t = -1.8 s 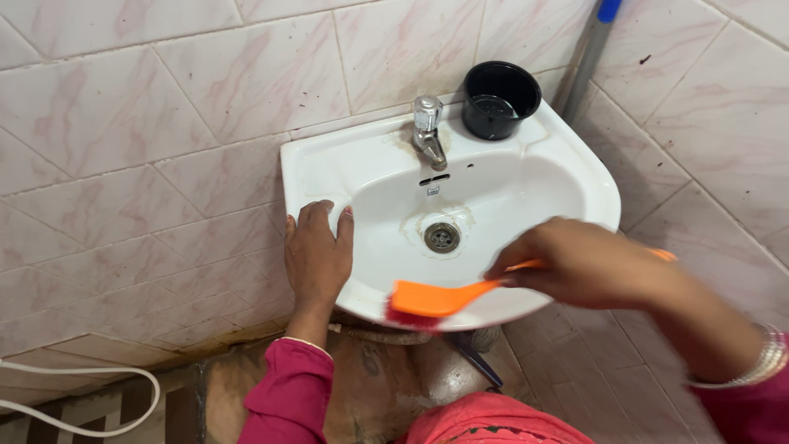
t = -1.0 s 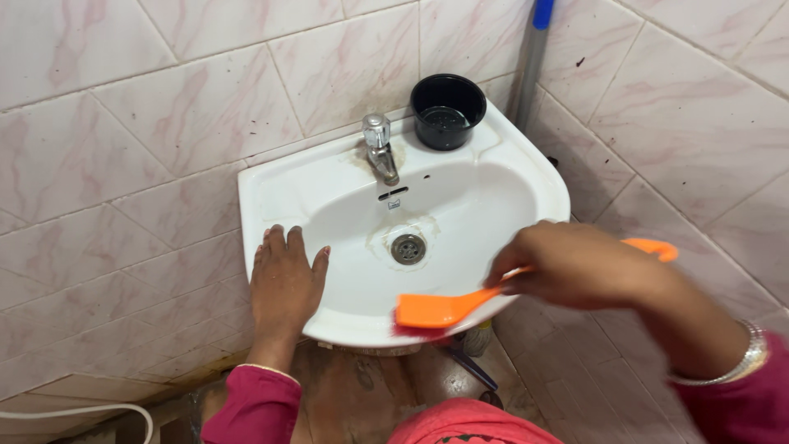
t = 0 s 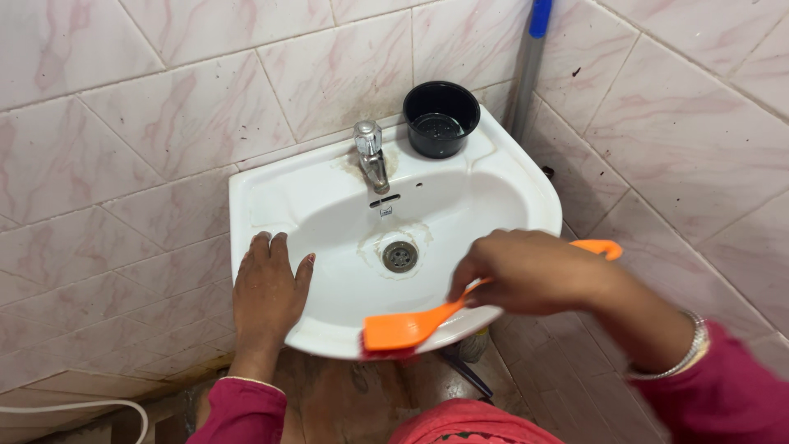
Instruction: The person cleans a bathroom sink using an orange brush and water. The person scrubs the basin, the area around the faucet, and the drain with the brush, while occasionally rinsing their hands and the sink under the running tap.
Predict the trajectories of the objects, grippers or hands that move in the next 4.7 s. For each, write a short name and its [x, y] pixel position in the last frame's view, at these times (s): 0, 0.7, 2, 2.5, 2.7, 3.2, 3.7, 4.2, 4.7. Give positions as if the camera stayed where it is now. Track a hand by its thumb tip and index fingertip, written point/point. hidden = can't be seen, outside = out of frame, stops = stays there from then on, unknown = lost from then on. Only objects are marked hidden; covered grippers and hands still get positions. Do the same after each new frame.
orange scrub brush: [459, 303] [551, 263] [473, 235] [431, 267] [453, 233] [460, 236] [467, 233] [471, 232] [460, 231]
right hand: [469, 308]/[454, 298] [560, 263]/[556, 254] [486, 242]/[473, 234] [442, 267]/[435, 260] [458, 239]/[454, 238] [469, 246]/[465, 242] [478, 243]/[473, 238] [487, 236]/[482, 235] [464, 242]/[460, 237]

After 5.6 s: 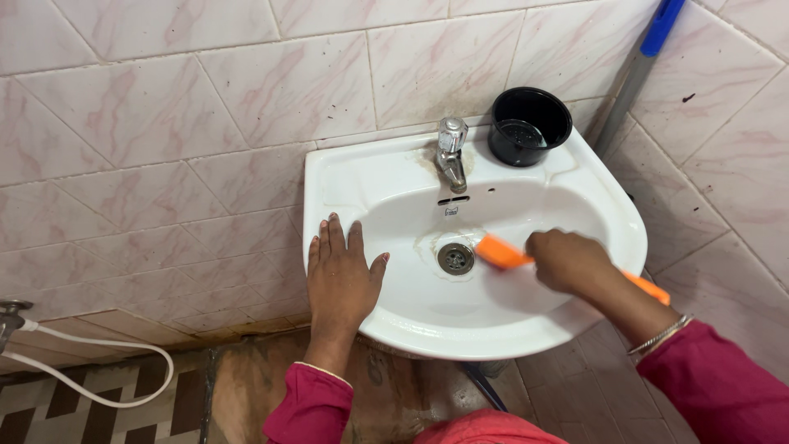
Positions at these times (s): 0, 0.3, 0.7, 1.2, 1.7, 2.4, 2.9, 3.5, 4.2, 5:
orange scrub brush: [530, 259] [453, 286] [548, 251] [547, 269] [472, 272] [529, 279] [550, 275] [515, 280] [522, 293] [539, 262]
left hand: [384, 254]/[352, 224] [383, 251]/[352, 223] [382, 248]/[351, 222] [381, 250]/[351, 223] [379, 246]/[352, 223] [390, 245]/[356, 222] [490, 145]/[463, 128] [470, 137]/[447, 139] [455, 180]/[425, 149] [354, 260]/[339, 250]
right hand: [543, 269]/[533, 260] [471, 294]/[459, 279] [561, 257]/[555, 251] [558, 276]/[547, 272] [488, 281]/[478, 275] [535, 290]/[525, 274] [567, 285]/[560, 279] [526, 292]/[521, 287] [536, 304]/[518, 289] [547, 272]/[534, 262]

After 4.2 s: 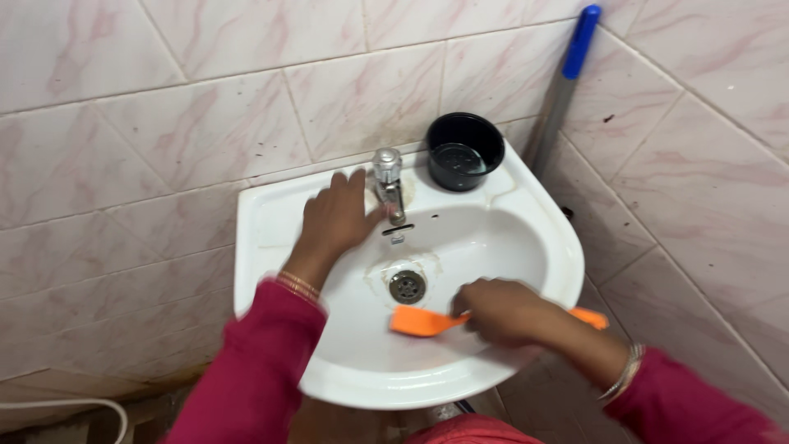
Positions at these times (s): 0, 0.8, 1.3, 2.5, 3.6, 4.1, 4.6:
orange scrub brush: [466, 319] [482, 286] [490, 283] [321, 244] [300, 240] [294, 224] [289, 221]
left hand: [390, 211]/[360, 180] [290, 301]/[276, 291] [286, 305]/[282, 291] [270, 308]/[258, 272] [271, 309]/[254, 283] stops
right hand: [479, 330]/[463, 314] [488, 296]/[478, 285] [498, 300]/[492, 292] [327, 251]/[322, 241] [308, 239]/[303, 232] [304, 232]/[299, 222] [297, 229]/[294, 217]

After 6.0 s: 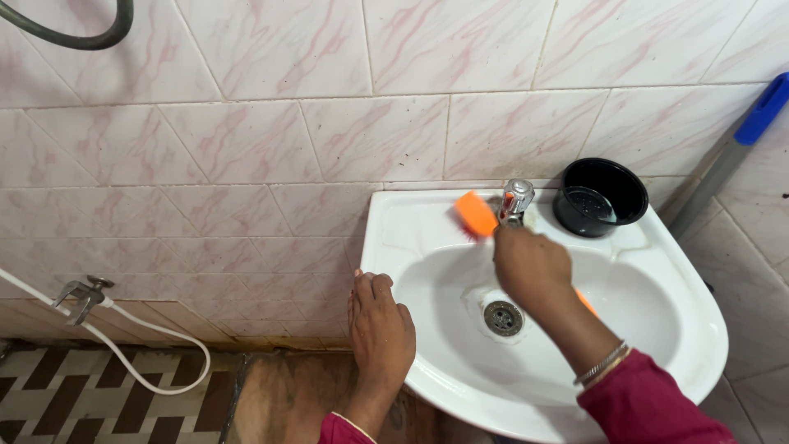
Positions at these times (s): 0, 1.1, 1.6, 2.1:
orange scrub brush: [496, 232] [529, 370] [540, 399] [566, 408]
left hand: [391, 304]/[387, 281] [394, 285]/[383, 270] [415, 289]/[394, 278] [417, 292]/[397, 280]
right hand: [509, 255]/[505, 252] [546, 379]/[523, 362] [559, 415]/[530, 394] [585, 420]/[558, 401]

